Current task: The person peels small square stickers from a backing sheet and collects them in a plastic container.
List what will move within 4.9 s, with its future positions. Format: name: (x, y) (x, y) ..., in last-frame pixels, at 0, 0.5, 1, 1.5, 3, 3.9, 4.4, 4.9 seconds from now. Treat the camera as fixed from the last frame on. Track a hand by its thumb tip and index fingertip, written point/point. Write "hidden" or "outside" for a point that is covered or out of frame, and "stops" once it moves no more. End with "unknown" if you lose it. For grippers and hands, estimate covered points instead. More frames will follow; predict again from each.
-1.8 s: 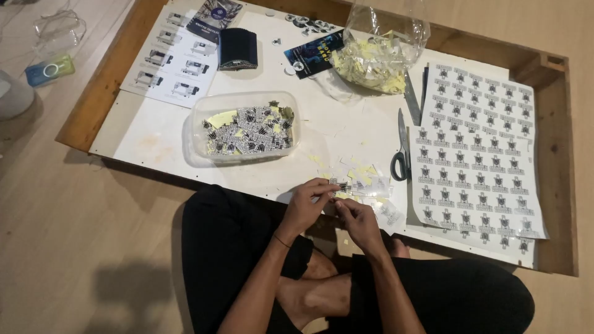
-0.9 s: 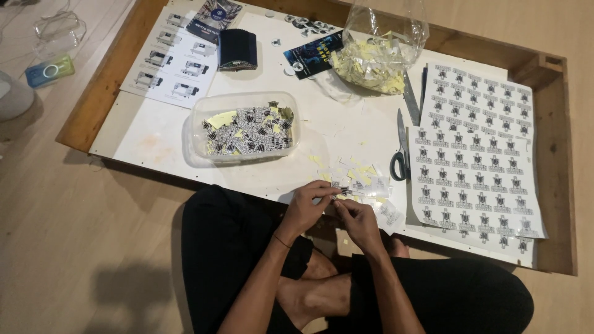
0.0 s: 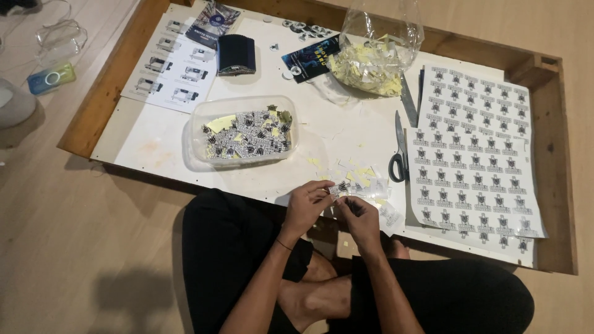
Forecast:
small printed square sticker: (340, 188) (333, 200) (330, 203) (324, 193) (329, 198) (333, 202) (334, 204) (333, 207)
left hand: (335, 196)/(333, 184) (342, 213)/(341, 193) (342, 212)/(332, 204) (333, 193)/(328, 193) (333, 191)/(327, 191) (333, 191)/(328, 188) (333, 193)/(329, 191) (336, 194)/(333, 191)

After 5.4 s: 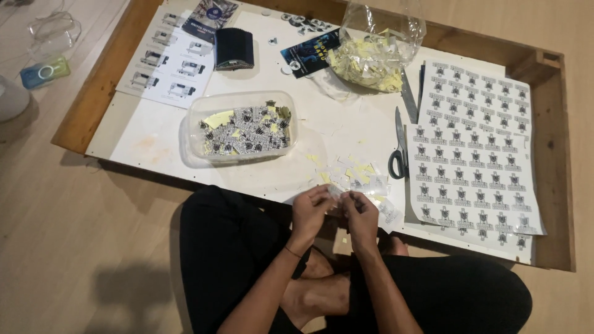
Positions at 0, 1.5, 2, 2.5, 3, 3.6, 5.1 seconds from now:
small printed square sticker: (334, 197) (326, 183) (326, 182) (325, 182) (327, 183) (328, 185) (335, 186)
left hand: (338, 198)/(329, 187) (330, 184)/(328, 184) (329, 184)/(322, 183) (329, 183)/(322, 182) (330, 183)/(323, 182) (330, 184)/(326, 179) (334, 189)/(334, 189)
right hand: (344, 194)/(342, 195) (335, 195)/(332, 214) (331, 195)/(328, 214) (332, 195)/(330, 214) (331, 196)/(324, 212) (336, 198)/(330, 212) (337, 199)/(338, 196)

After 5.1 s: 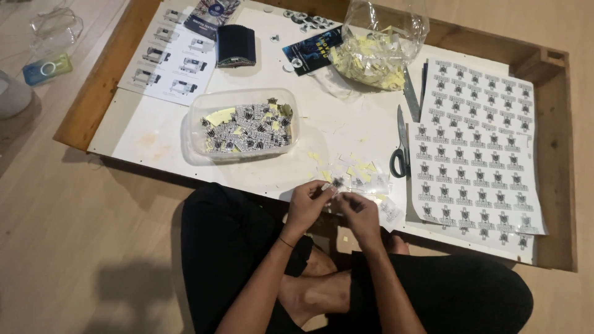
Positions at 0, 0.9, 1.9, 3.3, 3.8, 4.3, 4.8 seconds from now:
small printed square sticker: (333, 186) (332, 196) (334, 201) (319, 189) (320, 189) (324, 181) (323, 181)
right hand: (336, 198)/(337, 195) (341, 195)/(336, 183) (342, 195)/(341, 187) (336, 198)/(327, 206) (332, 197)/(331, 197) (340, 194)/(333, 199) (336, 197)/(332, 214)

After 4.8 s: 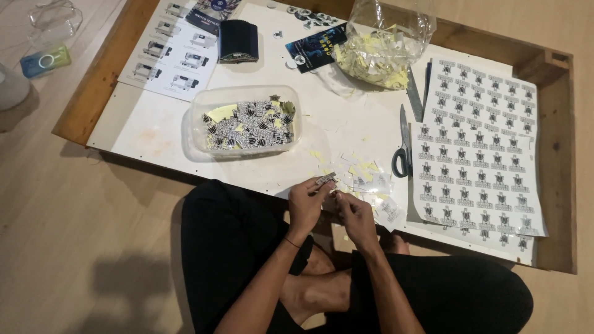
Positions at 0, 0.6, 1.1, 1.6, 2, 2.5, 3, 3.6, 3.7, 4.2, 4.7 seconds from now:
small printed square sticker: (325, 179) (326, 180) (325, 179) (327, 183) (328, 183) (327, 185) (327, 180) (328, 180) (328, 179) (332, 184) (345, 175)
left hand: (331, 183)/(326, 178) (331, 184)/(327, 180) (331, 184)/(328, 180) (330, 185)/(331, 181) (329, 185)/(331, 182) (331, 187)/(331, 183) (333, 187)/(330, 182) (335, 185)/(333, 183) (334, 185)/(333, 183) (339, 188)/(337, 192) (320, 169)/(338, 182)
right hand: (338, 195)/(334, 213) (339, 195)/(333, 212) (339, 194)/(334, 212) (339, 197)/(333, 214) (340, 199)/(335, 215) (338, 200)/(330, 212) (339, 198)/(331, 209) (341, 195)/(333, 209) (339, 195)/(332, 211) (341, 194)/(339, 195) (351, 184)/(350, 184)

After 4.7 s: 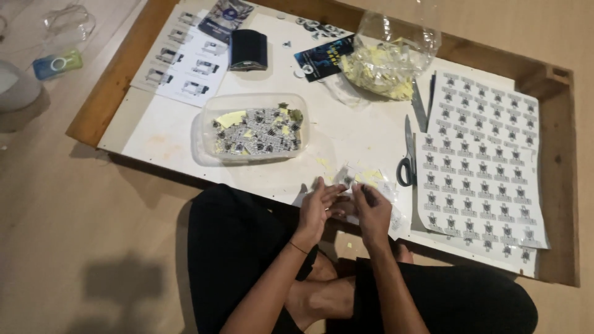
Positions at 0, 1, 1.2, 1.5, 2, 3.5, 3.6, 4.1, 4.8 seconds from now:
small printed square sticker: hidden hidden (388, 188) (386, 190) (391, 182) (339, 190) stops
small black thread snips: hidden (388, 184) (407, 202) (400, 199) (415, 200) (356, 202) (350, 205) stops
left hand: (323, 174)/(341, 186) (353, 193)/(356, 192) (343, 197)/(350, 197) (345, 202)/(351, 202) (348, 208)/(351, 202) (341, 198)/(338, 185) stops
right hand: (353, 188)/(353, 188) (378, 184)/(379, 180) (392, 194)/(400, 191) (382, 194)/(395, 192) (399, 192)/(402, 191) (353, 212)/(347, 199) (355, 210)/(345, 199) (353, 213)/(341, 203) (353, 211)/(341, 201)

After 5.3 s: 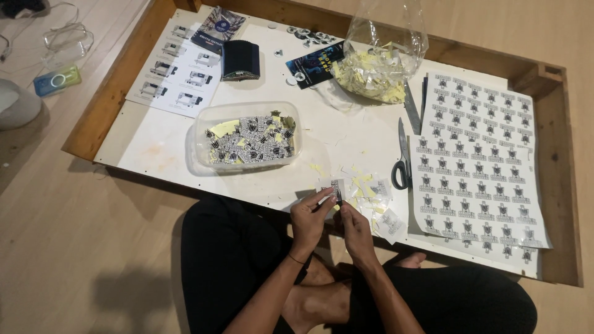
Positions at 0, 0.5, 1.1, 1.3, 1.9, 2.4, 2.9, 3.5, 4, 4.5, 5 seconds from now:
small printed square sticker: (331, 190) (331, 190) (332, 189) (332, 190) (334, 192) (334, 193) (335, 193) (334, 192) (340, 199) (334, 203) (334, 189)
small black thread snips: (340, 203) (339, 203) (339, 203) (339, 204) (342, 201) (341, 202) (341, 201) (341, 199) (369, 200) (348, 211) (352, 203)
right hand: (345, 208)/(334, 201) (344, 211)/(336, 202) (345, 209)/(336, 201) (343, 209)/(334, 202) (346, 203)/(335, 216) (343, 206)/(332, 217) (342, 204)/(332, 216) (342, 204)/(330, 205) (354, 201)/(352, 200) (330, 214)/(333, 219) (361, 205)/(346, 201)

